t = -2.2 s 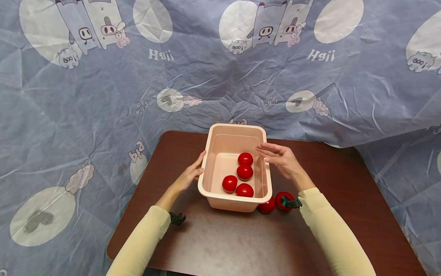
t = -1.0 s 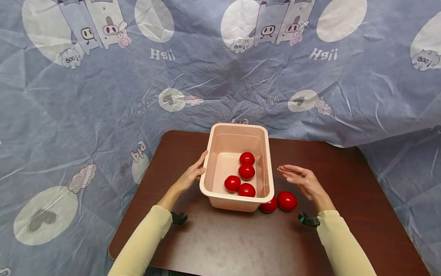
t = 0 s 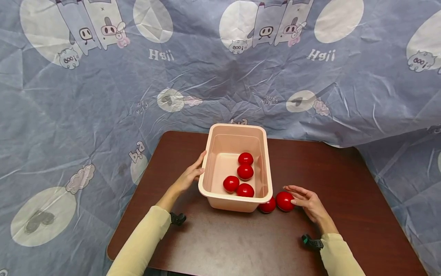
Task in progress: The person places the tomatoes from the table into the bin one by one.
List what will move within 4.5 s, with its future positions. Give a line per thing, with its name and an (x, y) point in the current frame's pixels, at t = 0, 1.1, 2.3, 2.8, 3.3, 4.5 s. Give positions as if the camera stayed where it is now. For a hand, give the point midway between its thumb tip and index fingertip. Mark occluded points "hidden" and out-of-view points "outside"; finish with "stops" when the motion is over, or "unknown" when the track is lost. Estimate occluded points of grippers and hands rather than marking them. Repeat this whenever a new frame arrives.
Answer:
red tomato: (285, 201) (285, 201) (288, 178) (287, 171) (285, 162) (254, 152)
right hand: (296, 193) (293, 198) (298, 176) (298, 167) (296, 158) (266, 147)

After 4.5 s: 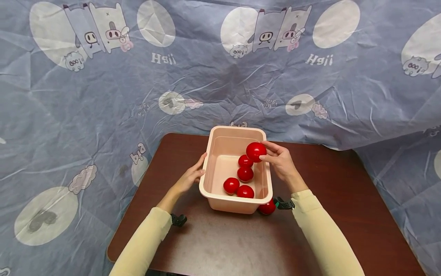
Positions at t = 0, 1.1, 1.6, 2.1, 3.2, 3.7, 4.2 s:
red tomato: (256, 152) (228, 163) stops
right hand: (266, 149) (286, 153) (287, 166) (282, 179) (280, 197) (277, 199) (275, 201)

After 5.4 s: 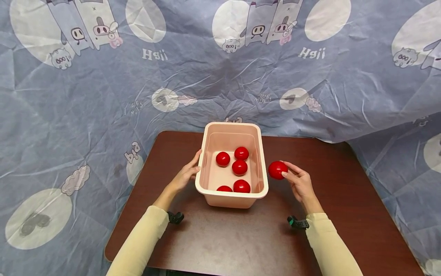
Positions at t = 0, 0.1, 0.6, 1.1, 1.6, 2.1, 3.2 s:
red tomato: (278, 169) (278, 168) (279, 160) (274, 156) (263, 154) (241, 172) (241, 172)
right hand: (288, 167) (289, 165) (289, 157) (283, 151) (272, 150) (272, 149) (277, 153)

